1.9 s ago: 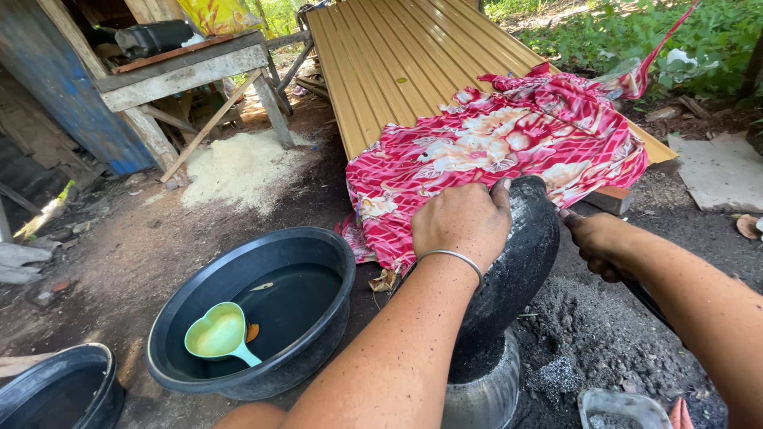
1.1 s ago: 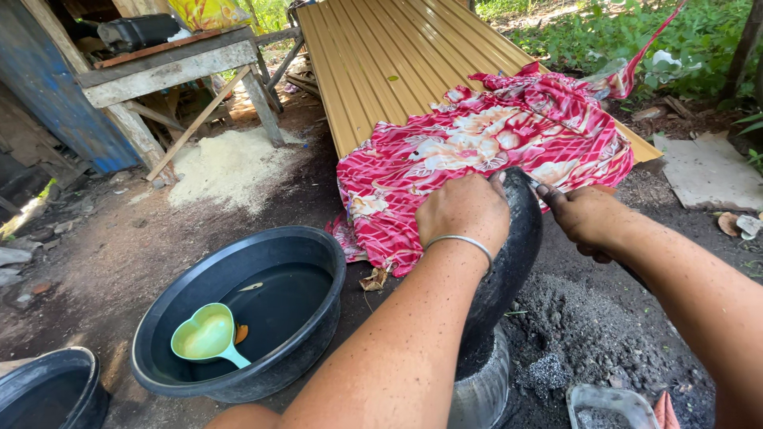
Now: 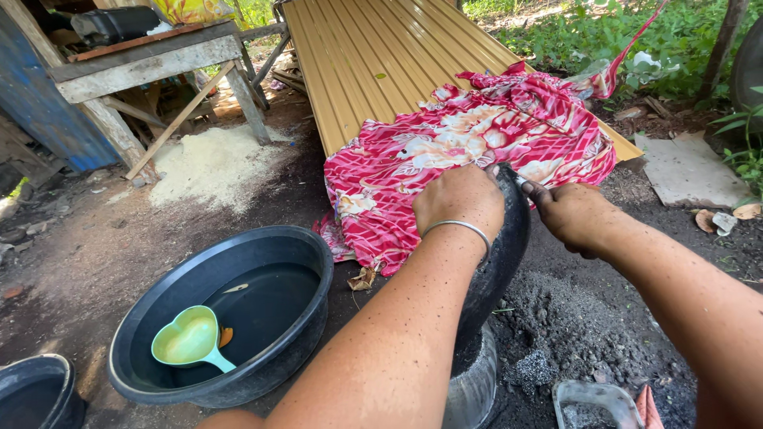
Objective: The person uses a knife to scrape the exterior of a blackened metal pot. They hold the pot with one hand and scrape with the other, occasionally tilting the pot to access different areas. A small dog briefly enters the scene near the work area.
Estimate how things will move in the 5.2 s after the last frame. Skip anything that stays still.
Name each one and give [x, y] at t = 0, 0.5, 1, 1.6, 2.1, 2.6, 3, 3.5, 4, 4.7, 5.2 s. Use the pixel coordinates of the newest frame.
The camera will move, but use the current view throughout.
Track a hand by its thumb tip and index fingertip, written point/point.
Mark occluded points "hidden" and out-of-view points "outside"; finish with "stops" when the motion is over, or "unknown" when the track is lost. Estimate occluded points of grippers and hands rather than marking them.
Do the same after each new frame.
black-handled knife: [570, 217] [573, 215] [581, 230] [577, 225] [570, 215] [573, 212] [574, 210] [576, 209] [578, 215] [567, 208] [570, 205]
right hand: [531, 183]/[562, 230] [535, 184]/[566, 229] [536, 188]/[562, 222] [538, 187]/[562, 223] [535, 186]/[567, 228] [543, 188]/[569, 223] [545, 190]/[569, 215] [548, 190]/[573, 214] [542, 189]/[557, 202] [531, 187]/[558, 210] [531, 187]/[552, 202]

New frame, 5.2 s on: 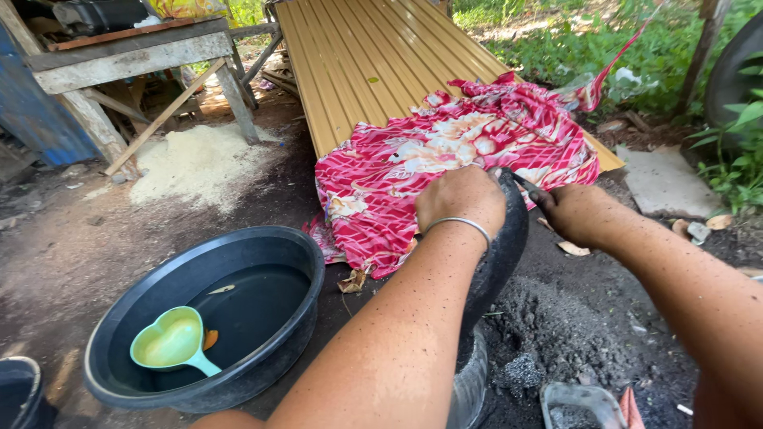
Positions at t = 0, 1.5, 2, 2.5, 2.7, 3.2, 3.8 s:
soot-blackened metal pot: [503, 253] [483, 242] [480, 243] [481, 247] [478, 247] stops
black-handled knife: [568, 212] [530, 195] [530, 207] [602, 292] [606, 275] [580, 272] [574, 280]
left hand: [496, 171]/[480, 183] [454, 167]/[451, 173] [465, 151]/[452, 177] [473, 158]/[457, 180] [468, 157]/[452, 179] [460, 160]/[442, 187] [466, 163]/[447, 188]
right hand: [532, 193]/[550, 209] [502, 193]/[515, 195] [516, 199]/[530, 203] [553, 231]/[554, 252] [563, 213]/[557, 227] [534, 209]/[531, 235] [531, 212]/[538, 247]

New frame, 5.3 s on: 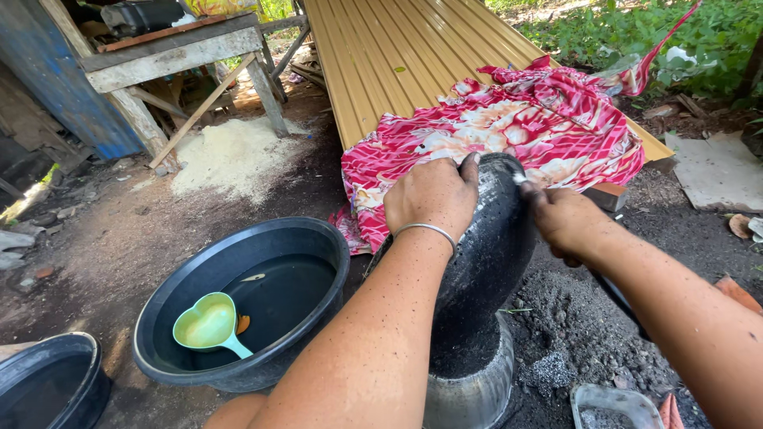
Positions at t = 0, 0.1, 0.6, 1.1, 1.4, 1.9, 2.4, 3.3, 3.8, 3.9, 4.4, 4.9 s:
soot-blackened metal pot: [488, 249] [494, 248] [505, 250] [521, 250] [528, 254] [548, 247] [560, 244] [544, 248] [491, 244] [473, 242] [474, 234] [489, 234]
black-handled knife: [584, 256] [598, 249] [585, 222] [593, 221] [596, 221] [628, 261] [638, 266] [626, 265] [580, 251] [544, 244] [555, 230] [563, 224]
left hand: [478, 158]/[454, 189] [482, 160]/[456, 191] [504, 160]/[473, 193] [517, 163]/[492, 194] [525, 170]/[497, 197] [532, 180]/[516, 196] [541, 190]/[534, 199] [531, 182]/[517, 193] [475, 155]/[454, 184] [459, 149]/[440, 177] [453, 145]/[437, 177] [464, 145]/[448, 176]
right hand: [532, 187]/[547, 224] [536, 184]/[565, 238] [543, 179]/[570, 220] [554, 181]/[583, 225] [568, 187]/[591, 218] [561, 187]/[584, 234] [572, 188]/[588, 222] [560, 188]/[574, 227] [526, 184]/[543, 227] [494, 180]/[511, 194] [511, 177]/[529, 217] [516, 172]/[537, 204]

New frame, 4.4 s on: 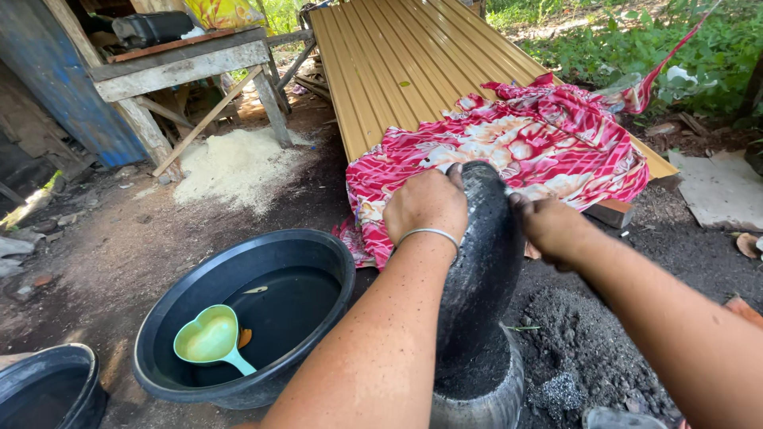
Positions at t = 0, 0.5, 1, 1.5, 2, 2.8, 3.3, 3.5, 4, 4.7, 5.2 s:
soot-blackened metal pot: [480, 256] [496, 257] [503, 257] [508, 256] [492, 258] [480, 258] [491, 256] [492, 257] [483, 259] [481, 256] [487, 257]
black-handled knife: [560, 253] [569, 246] [568, 241] [569, 233] [547, 242] [537, 243] [570, 248] [564, 252] [540, 238] [536, 234] [545, 229]
left hand: [459, 167]/[442, 198] [471, 167]/[454, 197] [482, 169]/[464, 197] [487, 171]/[468, 195] [470, 164]/[459, 190] [456, 165]/[446, 192] [463, 165]/[451, 194] [466, 168]/[452, 194] [457, 166]/[445, 189] stops
right hand: [516, 198]/[534, 238] [521, 193]/[542, 225] [528, 191]/[552, 212] [528, 196]/[549, 237] [505, 192]/[527, 209] [495, 185]/[518, 184] [520, 193]/[541, 235] [517, 194]/[538, 225] [502, 197]/[522, 223] [498, 198]/[514, 222] [504, 198]/[521, 218]

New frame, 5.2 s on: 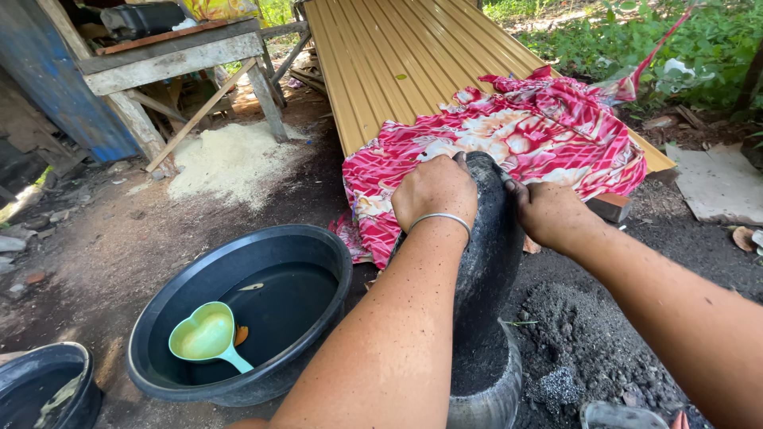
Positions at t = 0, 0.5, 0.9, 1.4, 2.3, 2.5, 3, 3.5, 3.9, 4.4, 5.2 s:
soot-blackened metal pot: [489, 247] [476, 247] [477, 249] [481, 248] [480, 265] [480, 265] [480, 266] [480, 265] [484, 262] [481, 257] [467, 251]
black-handled knife: [547, 219] [519, 241] [519, 250] [535, 231] [583, 285] [617, 315] [612, 329] [580, 273] [579, 272] [565, 265] [536, 236]
left hand: [457, 154]/[446, 182] [455, 152]/[442, 180] [452, 152]/[440, 179] [452, 155]/[441, 185] [459, 165]/[440, 192] [457, 165]/[435, 192] [456, 166]/[433, 192] [453, 165]/[430, 188] [457, 166]/[435, 193] [457, 169]/[436, 198] [433, 156]/[419, 186]
right hand: [506, 188]/[523, 209] [493, 196]/[509, 216] [488, 206]/[501, 225] [498, 197]/[514, 216] [585, 246]/[574, 251] [581, 257]/[581, 263] [580, 286]/[586, 282] [579, 237]/[573, 228] [546, 220]/[554, 250] [528, 200]/[535, 236] [501, 191]/[517, 231]

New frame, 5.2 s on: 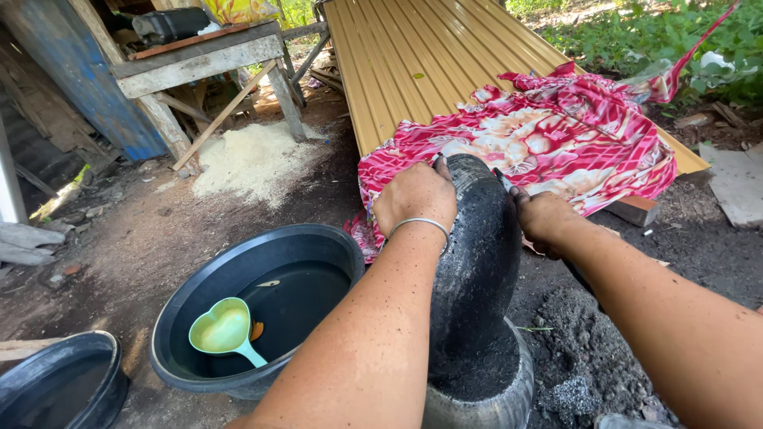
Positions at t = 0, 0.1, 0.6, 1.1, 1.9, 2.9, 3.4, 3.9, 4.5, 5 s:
black-handled knife: [551, 242] [541, 240] [553, 256] [565, 249] [563, 262] [537, 236] [547, 235] [522, 251] [549, 231] [555, 265]
right hand: [514, 194]/[531, 236] [506, 192]/[521, 216] [509, 199]/[530, 235] [522, 195]/[541, 244] [522, 204]/[533, 246] [499, 203]/[518, 220] [500, 197]/[521, 221] [494, 206]/[510, 230] [510, 196]/[528, 224] [507, 192]/[532, 212]

